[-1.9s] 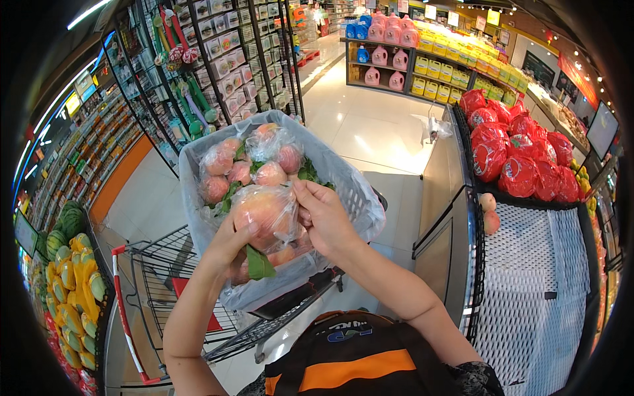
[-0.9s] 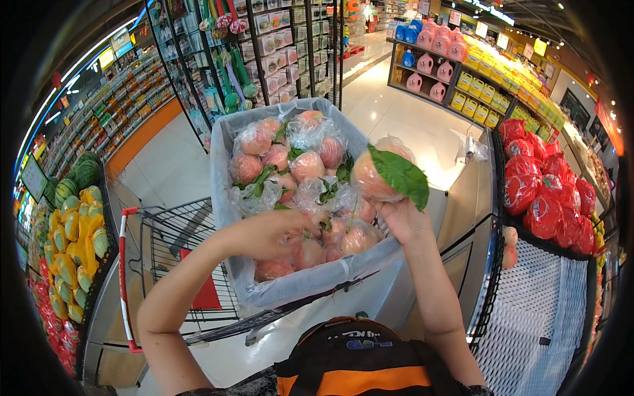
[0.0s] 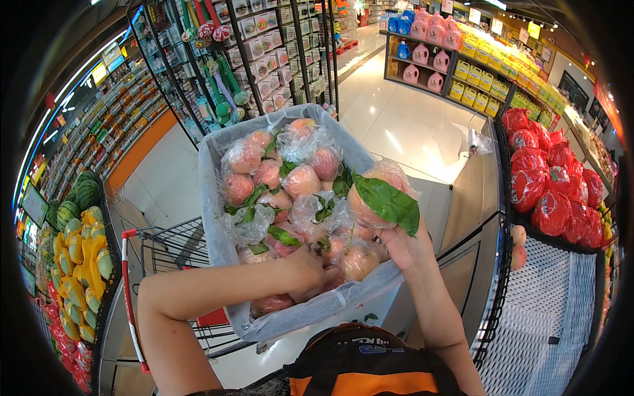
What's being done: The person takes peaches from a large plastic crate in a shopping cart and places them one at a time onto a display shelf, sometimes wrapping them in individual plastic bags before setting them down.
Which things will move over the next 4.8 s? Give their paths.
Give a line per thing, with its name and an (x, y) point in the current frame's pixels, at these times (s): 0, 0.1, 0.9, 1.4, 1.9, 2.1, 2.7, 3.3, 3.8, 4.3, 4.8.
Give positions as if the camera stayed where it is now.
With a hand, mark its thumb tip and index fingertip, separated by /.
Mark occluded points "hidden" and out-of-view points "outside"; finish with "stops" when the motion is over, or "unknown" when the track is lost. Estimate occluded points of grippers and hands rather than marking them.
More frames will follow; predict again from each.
large bagged peach with leaf: (380, 197) (380, 197) (383, 195) (401, 195) (399, 193) (402, 192) (397, 194) (397, 196) (392, 195) (396, 195) (399, 195)
wrapped pink and yellow peach: (319, 279) (318, 279) (287, 140) (291, 149) stops
wrapped pale yellow peach: (360, 262) (360, 262) (360, 262) (368, 258) (361, 253) (317, 184) (224, 138) (222, 146) stops
wrapped pink peach: (271, 303) (271, 303) (271, 303) (271, 303) (271, 303) (271, 303) (271, 303) (282, 304) (293, 285) (284, 109) (278, 122)
left hand: (313, 289)/(330, 271) (311, 290)/(329, 270) (288, 159)/(291, 126) (347, 269)/(380, 266) (331, 263)/(369, 250) (297, 197)/(324, 169) (233, 147)/(223, 124) (261, 306)/(294, 297) (267, 297)/(303, 274) (281, 126)/(275, 100) (284, 165)/(296, 142)
right hand: (402, 197)/(387, 184) (398, 199)/(387, 182) (407, 195)/(394, 181) (432, 200)/(408, 182) (422, 206)/(404, 191) (425, 206)/(407, 192) (420, 208)/(407, 193) (418, 211)/(405, 195) (416, 207)/(403, 191) (413, 203)/(405, 187) (423, 204)/(408, 190)

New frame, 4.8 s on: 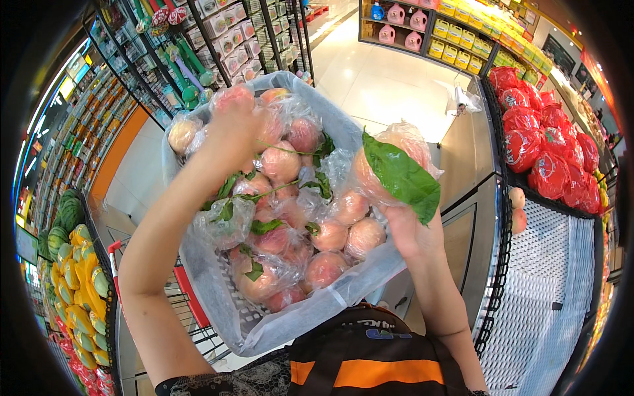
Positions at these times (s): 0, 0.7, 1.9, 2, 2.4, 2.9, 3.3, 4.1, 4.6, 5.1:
large bagged peach with leaf: (393, 166) (394, 168) (394, 167) (393, 166) (381, 173) (386, 172) (408, 177) (370, 167) (363, 177) (367, 170)
wrapped red and yellow peach: (326, 270) (328, 275) (294, 90) (291, 98) stops
left hand: (256, 145)/(267, 117) (324, 283)/(346, 269) (302, 114)/(305, 91) (311, 130)/(322, 114) (309, 230)/(314, 218) (300, 263)/(318, 251) (343, 253)/(362, 239) (347, 255)/(360, 242) (369, 254)/(387, 230) (360, 248)/(380, 231)
right hand: (422, 175)/(403, 159) (420, 180)/(401, 161) (421, 178)/(405, 159) (422, 177)/(405, 160) (411, 184)/(394, 166) (421, 172)/(390, 149) (447, 188)/(418, 172) (390, 160)/(365, 140) (398, 166)/(373, 156) (398, 166)/(375, 155)

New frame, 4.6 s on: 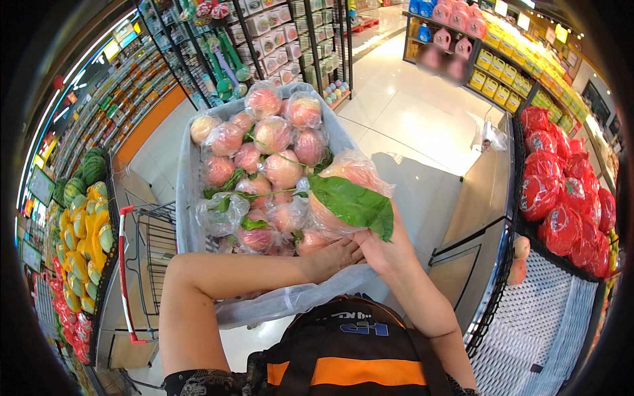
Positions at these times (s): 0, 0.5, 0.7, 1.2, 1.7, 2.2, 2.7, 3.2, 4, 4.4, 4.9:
large bagged peach with leaf: (347, 195) (356, 189) (355, 190) (356, 189) (357, 190) (357, 187) (369, 185) (372, 187) (376, 198) (374, 195) (374, 191)
wrapped cream-colored peach: hidden hidden hidden hidden hidden hidden (331, 234) (238, 161) stops
wrapped blush peach: (237, 265) (237, 265) (237, 265) (237, 265) (237, 265) (237, 265) (237, 265) (237, 265) (239, 259) (243, 255) (254, 262)
left hand: (352, 270)/(375, 251) (347, 263)/(369, 252) (349, 262)/(367, 252) (351, 258)/(368, 242) (352, 257)/(367, 241) (343, 259)/(372, 244) (313, 249)/(331, 214) (235, 167)/(234, 131) (255, 285)/(258, 275) (260, 283)/(266, 272) (251, 276)/(274, 260)
right hand: (380, 192)/(363, 177) (384, 191)/(369, 177) (387, 193)/(370, 179) (383, 192)/(369, 177) (375, 194)/(371, 174) (382, 189)/(368, 174) (396, 187)/(375, 168) (405, 194)/(383, 174) (415, 212)/(393, 186) (409, 206)/(390, 181) (406, 197)/(384, 175)

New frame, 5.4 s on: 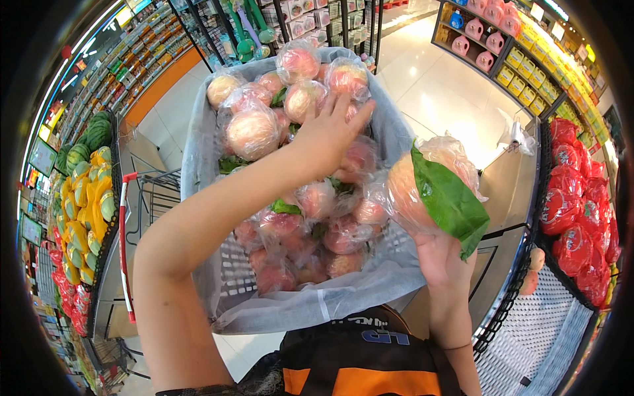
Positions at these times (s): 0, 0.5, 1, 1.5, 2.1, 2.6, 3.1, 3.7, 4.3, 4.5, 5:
large bagged peach with leaf: (432, 188) (433, 198) (425, 194) (424, 191) (431, 206) (419, 199) (419, 195) (422, 192) (427, 193) (418, 190) (436, 185)
wrapped reddish peach: (275, 276) (289, 276) (284, 279) (310, 219) (321, 192) (321, 192) (327, 199) (240, 165) (222, 164) stops
left hand: (352, 152)/(364, 113) (295, 292)/(319, 284) (291, 291)/(308, 282) (284, 239)/(311, 197) (338, 286)/(343, 279) (354, 264)/(363, 256) (335, 236)/(352, 215) (238, 185)/(253, 144) (354, 265)/(362, 256) (352, 258)/(358, 246) (343, 248)/(369, 210)
right hand: (468, 206)/(442, 171) (470, 223)/(449, 189) (466, 216)/(446, 184) (462, 216)/(444, 186) (418, 245)/(442, 202) (452, 220)/(438, 191) (457, 214)/(438, 184) (462, 211)/(439, 184) (465, 212)/(446, 182) (454, 208)/(437, 179) (478, 201)/(449, 167)

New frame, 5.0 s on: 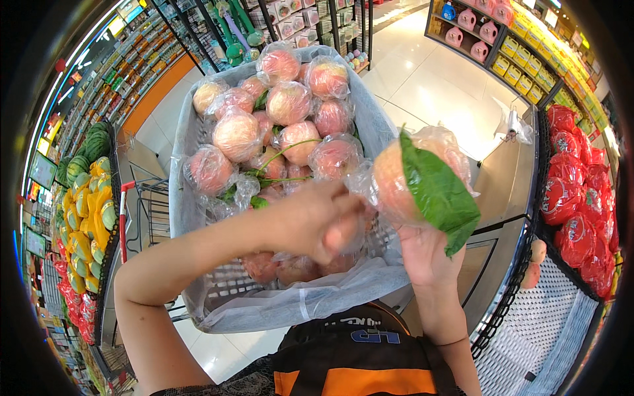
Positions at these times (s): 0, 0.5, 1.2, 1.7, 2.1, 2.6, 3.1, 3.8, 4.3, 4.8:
large bagged peach with leaf: (419, 178) (423, 179) (407, 184) (411, 181) (409, 182) (365, 191) (340, 198) (341, 201) (356, 210) (335, 200)
wrapped pink-orange peach: (342, 233) (344, 115) (340, 119) stops
wrapped orange-yellow peach: (339, 262) (339, 262) (339, 256) (316, 199) (298, 185) (285, 171) stops
clear plastic bag: hidden hidden hidden hidden hidden hidden hidden (344, 214) (361, 209) (350, 210)
left hand: (330, 246)/(355, 206) (354, 164)/(374, 136) (331, 271)/(350, 266) (301, 209)/(333, 189) (283, 205)/(320, 173) (351, 246)/(354, 161) (350, 202)/(357, 163) (342, 206)/(354, 158) (352, 218)/(356, 167) (346, 238)/(345, 168)
right hand: (464, 193)/(434, 159) (468, 198)/(438, 162) (448, 206)/(429, 174) (449, 197)/(428, 169) (443, 203)/(423, 170) (370, 196)/(370, 164) (368, 196)/(374, 176) (375, 188)/(374, 179) (395, 168)/(391, 174) (351, 210)/(370, 187)

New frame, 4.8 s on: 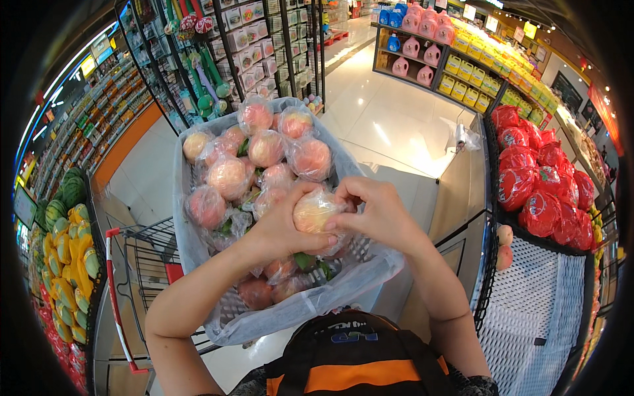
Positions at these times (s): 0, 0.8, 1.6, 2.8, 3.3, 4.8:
large bagged peach with leaf: (318, 216) (318, 213) (317, 198) (300, 210) (382, 220) hidden
clear plastic bag: (331, 222) (329, 212) (332, 209) hidden (305, 245) hidden
left hand: (332, 242)/(321, 194) (328, 239)/(310, 188) (320, 215)/(309, 165) (284, 229)/(296, 170) (294, 244)/(303, 218) (328, 281)/(355, 247)
right hand: (332, 220)/(343, 202) (349, 215)/(353, 202) (363, 196)/(359, 186) (351, 214)/(353, 166) (385, 261)/(386, 183) (474, 240)/(475, 220)

